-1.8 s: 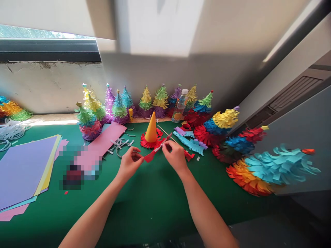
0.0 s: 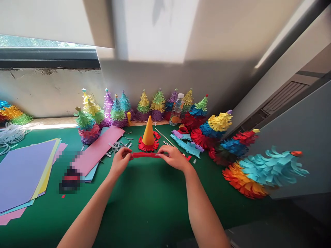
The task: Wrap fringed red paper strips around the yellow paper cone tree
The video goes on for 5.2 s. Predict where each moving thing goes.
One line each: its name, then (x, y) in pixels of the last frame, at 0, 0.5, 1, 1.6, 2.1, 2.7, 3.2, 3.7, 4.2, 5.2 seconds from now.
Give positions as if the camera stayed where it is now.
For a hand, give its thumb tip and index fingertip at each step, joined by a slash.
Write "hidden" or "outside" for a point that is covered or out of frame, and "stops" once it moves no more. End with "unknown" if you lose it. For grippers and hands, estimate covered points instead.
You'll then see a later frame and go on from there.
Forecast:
fringed red paper strip: (147, 155) (142, 157) (140, 157) (139, 157) (139, 158) (140, 159) (140, 159) (140, 159) (120, 146) (117, 146)
left hand: (132, 154)/(132, 152) (146, 160)/(143, 157) (143, 159)/(141, 156) (142, 157)/(137, 152) (142, 159)/(139, 155) (142, 160)/(138, 154) (142, 160)/(138, 153) (142, 159)/(138, 154) (122, 146)/(115, 142) (117, 145)/(112, 141)
right hand: (160, 154)/(158, 156) (146, 156)/(144, 158) (144, 157)/(145, 161) (145, 157)/(142, 156) (145, 158)/(143, 159) (145, 157)/(143, 160) (144, 156)/(143, 158) (144, 156)/(144, 159) (165, 141)/(164, 144) (140, 149)/(139, 144)

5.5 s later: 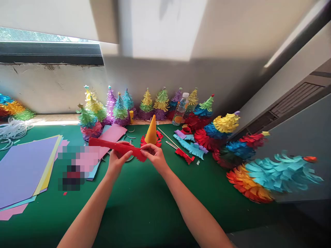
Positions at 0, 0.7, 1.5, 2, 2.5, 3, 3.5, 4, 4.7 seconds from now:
fringed red paper strip: (119, 147) (120, 150) (122, 146) (122, 145) (122, 144) (119, 146) (92, 145) (91, 147) (137, 161)
white tape backing strip: hidden hidden hidden hidden hidden (149, 149) (143, 147) (127, 146) hidden
left hand: (132, 151)/(128, 144) (140, 155)/(138, 152) (137, 154)/(136, 151) (136, 154)/(135, 151) (137, 154)/(135, 151) (136, 152)/(133, 147) (114, 141)/(111, 141) (115, 142)/(113, 143) (129, 151)/(133, 149)
right hand: (141, 151)/(141, 149) (141, 153)/(144, 152) (141, 152)/(138, 152) (141, 152)/(138, 153) (141, 153)/(138, 154) (144, 148)/(143, 151) (140, 146)/(141, 148) (127, 145)/(127, 144) (136, 158)/(136, 155)

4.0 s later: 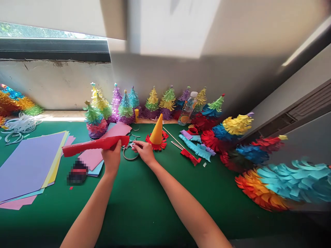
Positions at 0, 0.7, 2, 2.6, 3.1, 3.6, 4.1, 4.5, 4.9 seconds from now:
yellow paper cone tree: (157, 133) (157, 133) (159, 133) (152, 146) stops
fringed red paper strip: (97, 144) (142, 160) (180, 147) (164, 170) (159, 169) (160, 168) (157, 166) (153, 165) (153, 164)
left hand: (120, 140)/(118, 141) (134, 150)/(138, 148) (158, 138)/(158, 128) (143, 152)/(143, 149) (144, 163)/(143, 164) (142, 163)/(142, 164) (142, 160)/(141, 161) (141, 158)/(140, 159) (141, 157)/(140, 158)
right hand: (132, 144)/(132, 143) (142, 157)/(141, 154) (186, 147)/(184, 148) (170, 166)/(169, 163) (164, 166)/(165, 164) (162, 165)/(166, 162) (162, 162)/(165, 162) (158, 161)/(164, 162) (158, 160)/(165, 161)

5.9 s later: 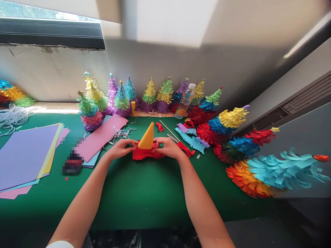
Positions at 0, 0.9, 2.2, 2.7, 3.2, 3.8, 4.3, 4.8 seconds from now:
yellow paper cone tree: (147, 139) (148, 139) (150, 144) (151, 146) (157, 136) (154, 134) (153, 134) (152, 136)
fringed red paper strip: (148, 154) (146, 158) (144, 163) (143, 167) (145, 155) (144, 152) (145, 153) (144, 155)
left hand: (137, 149)/(135, 150) (137, 150)/(139, 150) (137, 154)/(137, 155) (138, 158)/(137, 157) (132, 152)/(138, 138) (137, 160)/(142, 136) (140, 162)/(144, 137) (140, 159)/(144, 137)
right hand: (153, 150)/(159, 151) (154, 153)/(161, 152) (153, 157)/(160, 155) (153, 160)/(159, 158) (155, 153)/(160, 151) (153, 151)/(160, 151) stops

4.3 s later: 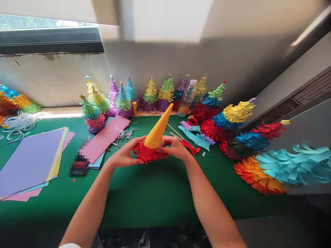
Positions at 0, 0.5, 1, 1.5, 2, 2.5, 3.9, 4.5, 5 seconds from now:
yellow paper cone tree: (156, 133) (155, 135) (163, 129) (156, 133) (144, 137) (144, 135) (143, 136) (144, 137) (155, 128)
fringed red paper strip: (149, 153) (148, 154) (147, 140) (142, 143) (146, 157) (146, 159) (145, 160) (145, 162) (146, 144)
left hand: (144, 162)/(147, 137) (145, 159)/(147, 137) (139, 140)/(134, 139) (146, 147)/(138, 131) (147, 150)/(145, 143) (146, 150)/(145, 140) (146, 149)/(145, 140) (147, 151)/(147, 140) (120, 133)/(127, 140)
right hand: (157, 150)/(163, 150) (156, 151)/(163, 151) (157, 141)/(164, 144) (154, 144)/(160, 148) (155, 154)/(153, 155) (154, 155)/(150, 155) (152, 155)/(154, 158) (151, 157)/(155, 158) (154, 143)/(158, 147)

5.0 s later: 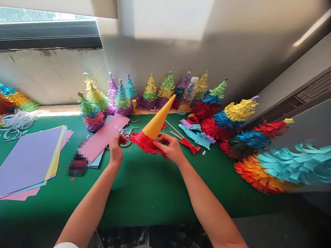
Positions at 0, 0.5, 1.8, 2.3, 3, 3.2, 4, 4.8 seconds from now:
yellow paper cone tree: (155, 126) (154, 128) (144, 125) (149, 127) (151, 127) (152, 129) (152, 128) (147, 124)
fringed red paper strip: (146, 143) (138, 141) (142, 146) (145, 151) (145, 151) (146, 153) (145, 151) (144, 148)
left hand: (119, 132)/(127, 138) (147, 143)/(144, 136) (141, 139)/(139, 135) (143, 143)/(143, 139) (145, 143)/(145, 137) (145, 144)/(146, 140) (144, 144)/(146, 138) (141, 141)/(143, 136)
right hand: (154, 142)/(158, 146) (147, 145)/(152, 149) (149, 145)/(149, 148) (150, 149)/(152, 151) (151, 148)/(155, 151) (150, 150)/(154, 152) (150, 149)/(153, 151) (151, 147)/(150, 143)

